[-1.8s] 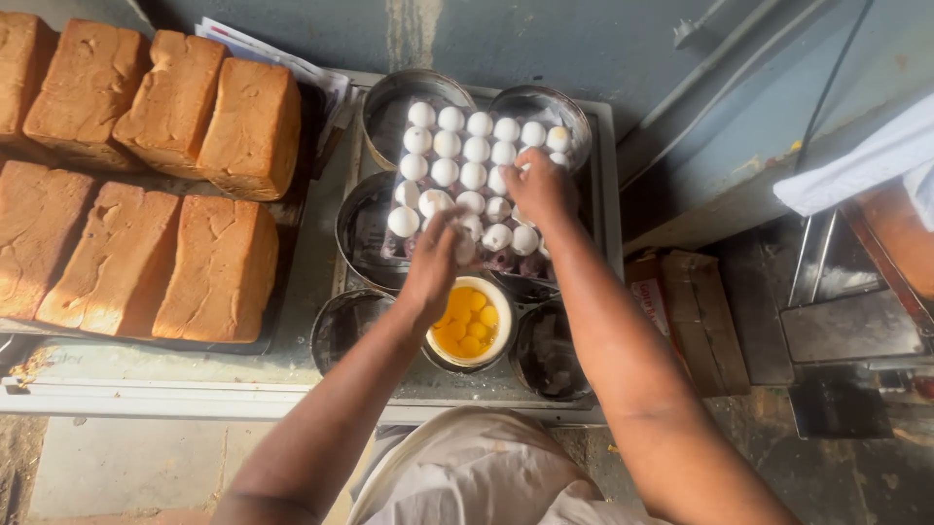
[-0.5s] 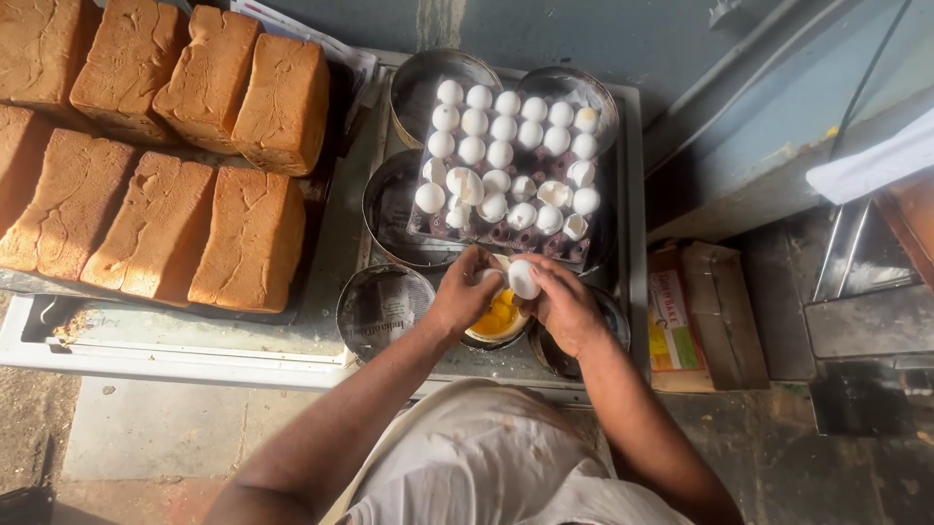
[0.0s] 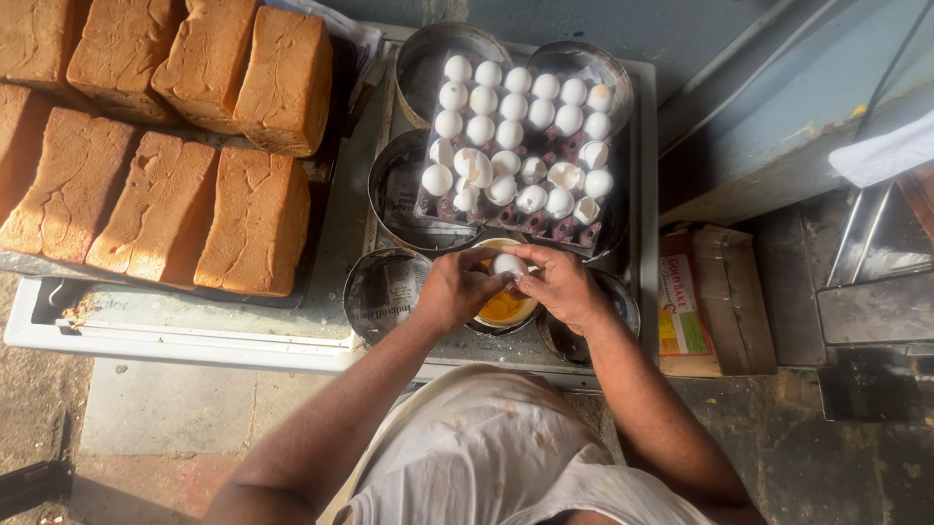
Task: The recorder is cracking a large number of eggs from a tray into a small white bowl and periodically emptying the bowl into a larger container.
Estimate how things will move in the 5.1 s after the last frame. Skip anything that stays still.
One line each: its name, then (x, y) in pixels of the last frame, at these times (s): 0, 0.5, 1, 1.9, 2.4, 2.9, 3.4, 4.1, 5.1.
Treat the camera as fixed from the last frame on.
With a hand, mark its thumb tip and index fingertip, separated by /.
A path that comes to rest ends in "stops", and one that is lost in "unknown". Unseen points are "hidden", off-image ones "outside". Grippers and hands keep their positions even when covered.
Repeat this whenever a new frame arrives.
small white bowl: (501, 289) (501, 289) (501, 289) (529, 285) (657, 396) outside outside outside (521, 379)
white egg: (508, 267) (507, 276) (573, 146) hidden hidden hidden hidden hidden hidden
left hand: (508, 279)/(498, 251) (503, 285)/(499, 257) (508, 283)/(496, 259) (488, 367)/(508, 331) (472, 344)/(478, 342) (480, 412)/(482, 408) outside outside (346, 406)/(358, 386)
right hand: (513, 281)/(502, 252) (503, 296)/(499, 245) (570, 165)/(576, 124) (524, 336)/(545, 319) (594, 427)/(634, 420) outside outside outside (495, 409)/(522, 415)

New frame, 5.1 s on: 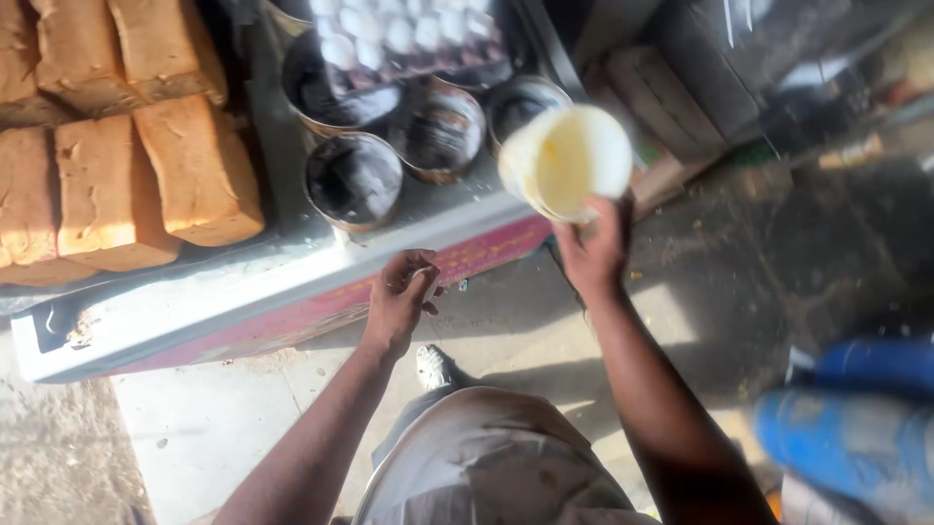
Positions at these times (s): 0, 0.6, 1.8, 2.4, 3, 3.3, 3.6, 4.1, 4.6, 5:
small white bowl: (572, 163) (450, 138) stops
white egg: hidden (382, 209) (438, 121) (440, 130) (432, 130) (432, 128) (432, 126) (432, 122) (432, 112) (429, 110)
white egg: hidden (444, 44) (440, 81) (451, 96) (459, 117) (458, 123) (460, 121) (460, 105) (461, 79) (471, 68)
left hand: (432, 271)/(434, 258) (388, 217)/(378, 191) (418, 100)/(445, 108) (429, 108)/(444, 118) (460, 127)/(443, 113) (459, 130)/(447, 121) (458, 133)/(449, 117) (455, 125)/(446, 88) (454, 116)/(448, 80) (447, 112)/(443, 82)
right hand: (559, 217)/(584, 201) (433, 49)/(435, 23) (440, 94)/(443, 52) (455, 100)/(457, 74) (469, 131)/(451, 108) (469, 133)/(449, 116) (468, 129)/(454, 108) (473, 114)/(456, 84) (480, 92)/(445, 65) (479, 88)/(453, 60)

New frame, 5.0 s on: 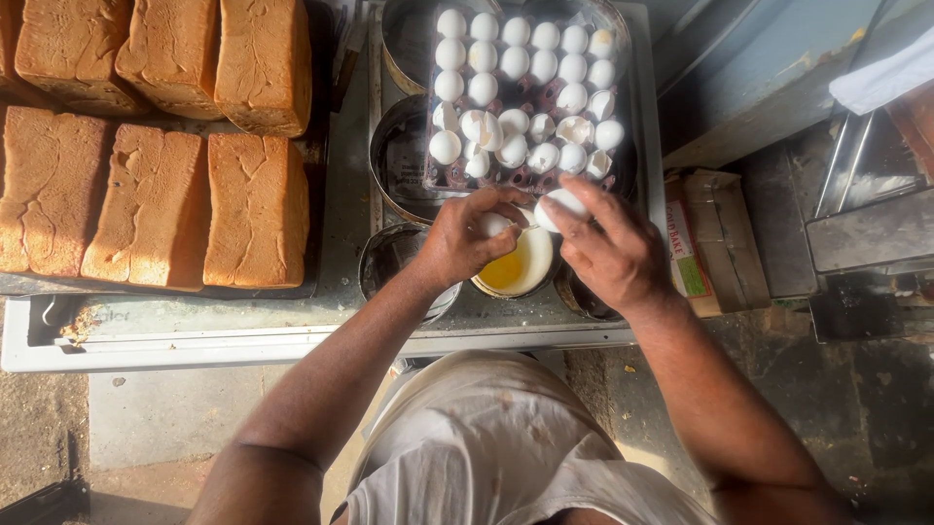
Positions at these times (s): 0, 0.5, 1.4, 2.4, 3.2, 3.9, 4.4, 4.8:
white egg: (498, 225) (466, 202) (415, 167) (338, 220) (469, 212) (519, 209) (526, 209) (539, 205)
white egg: (560, 210) (569, 104) hidden hidden hidden hidden hidden hidden
white egg: (483, 89) (483, 89) (483, 89) (465, 60) (488, 212) (547, 227) (548, 224) (561, 226)
left hand: (516, 235)/(521, 199) (550, 122)/(538, 107) (412, 146)/(410, 159) (358, 183)/(394, 188) (458, 180)/(499, 193) (516, 219)/(508, 202) (517, 229)/(516, 202) (517, 234)/(534, 191)
right hand: (561, 227)/(546, 201) (571, 132)/(585, 96) (472, 78)/(492, 68) (472, 49)/(489, 39) (507, 241)/(525, 203) (533, 221)/(535, 204) (525, 228)/(527, 203) (537, 226)/(546, 196)

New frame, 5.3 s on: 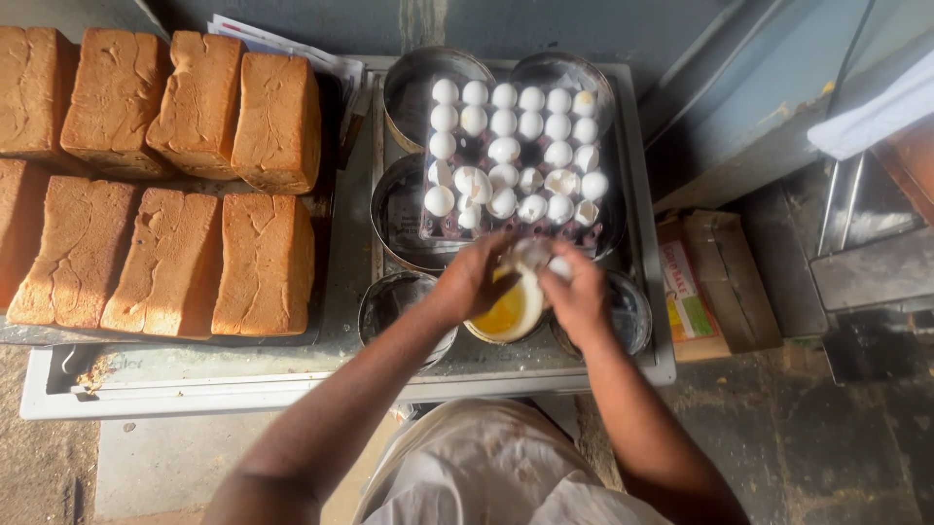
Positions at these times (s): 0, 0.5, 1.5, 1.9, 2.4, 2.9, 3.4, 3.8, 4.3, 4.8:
white egg: (531, 254) (527, 158) stops
white egg: (559, 268) (577, 216) (544, 266) (539, 283) (518, 285) (514, 285) (523, 276) (503, 123) (488, 132) (488, 132)
white egg: (442, 144) (430, 146) (510, 274) (504, 292) hidden hidden hidden hidden (466, 287) (489, 275)
white egg: (585, 130) (585, 130) (585, 130) (585, 130) (585, 130) (585, 130) (585, 130) (585, 130) (572, 136) (559, 265)
left hand: (522, 276)/(527, 233) (444, 149)/(410, 121) (496, 249)/(517, 257) (529, 292)/(514, 279) (523, 302)/(505, 273) (512, 306)/(511, 268) (512, 306)/(492, 257) (490, 289)/(469, 258) (488, 277)/(484, 272) (467, 248)/(495, 253)
right hand: (535, 275)/(535, 247) (566, 193)/(567, 178) (543, 264)/(542, 238) (549, 259)/(541, 267) (528, 301)/(519, 271) (539, 301)/(530, 269) (519, 295)/(524, 259) (504, 161)/(495, 122) (576, 130)/(593, 126) (546, 264)/(565, 233)

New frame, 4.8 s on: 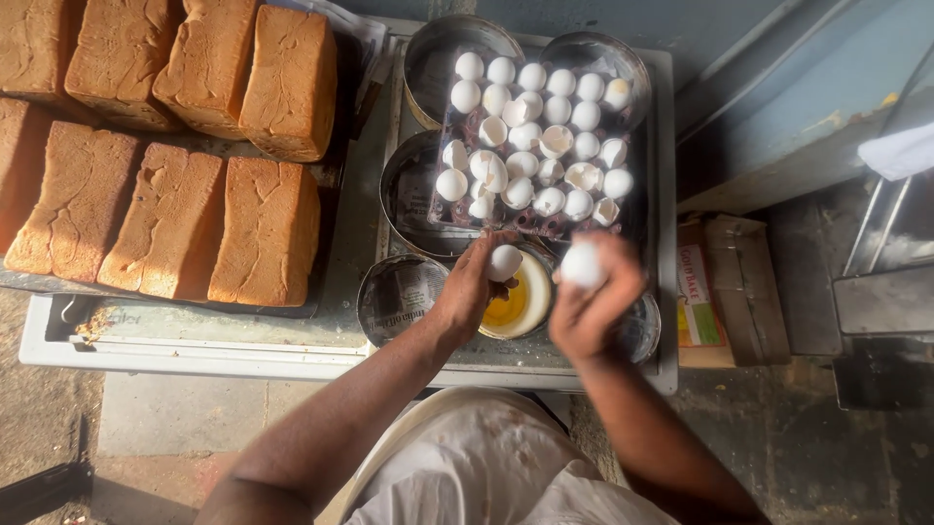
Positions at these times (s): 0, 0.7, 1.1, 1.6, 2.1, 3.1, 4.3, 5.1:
white egg: (582, 264) (512, 298) (536, 288) (543, 294) (538, 295) hidden (522, 225) (509, 268)
white egg with yellow stain: (617, 92) (617, 92) (617, 92) (617, 92) (617, 92) (617, 92) (617, 92) (593, 199)
left hand: (484, 233)/(513, 241) (476, 240)/(507, 251) (509, 279)/(511, 252) (515, 290)/(537, 242) (508, 290)/(535, 247) (531, 292)/(539, 263) (524, 233)/(529, 219) (500, 263)/(520, 251)
right hand: (568, 261)/(591, 230) (529, 303)/(546, 267) (529, 285)/(532, 266) (530, 283)/(534, 256) (533, 279)/(526, 263) (530, 287)/(528, 272) (583, 174)/(591, 142) (606, 200)/(592, 178)

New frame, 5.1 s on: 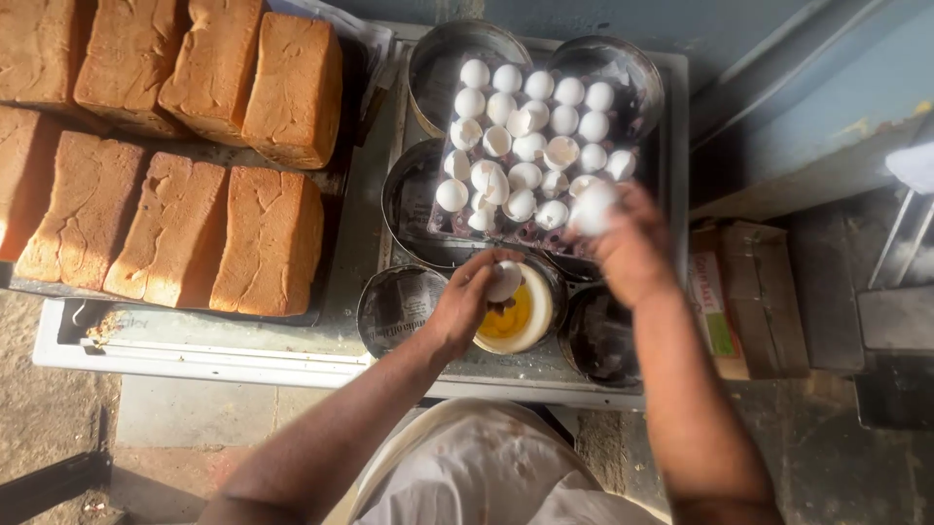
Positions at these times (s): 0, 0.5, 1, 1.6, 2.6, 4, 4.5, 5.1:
white egg: (504, 280) (512, 289) hidden hidden hidden (506, 301) (514, 307) (512, 307)
white egg with yellow stain: (593, 209) (553, 296) (527, 297) (528, 300) hidden (619, 146) stops
white egg: (598, 96) (598, 96) (598, 96) (598, 96) (598, 96) (541, 344) (539, 330) (544, 328)
left hand: (497, 272)/(518, 260) (507, 269)/(530, 271) (526, 312)/(523, 282) (516, 305)/(517, 276) (527, 297)/(512, 265) (511, 308)/(503, 283) (510, 326)/(515, 299) (512, 332)/(524, 294)
right hand: (608, 207)/(594, 184) (565, 300)/(564, 265) (545, 301)/(535, 279) (545, 314)/(537, 281) (652, 107)/(638, 74) (538, 321)/(534, 294) (524, 322)/(527, 292) (531, 319)/(540, 291)

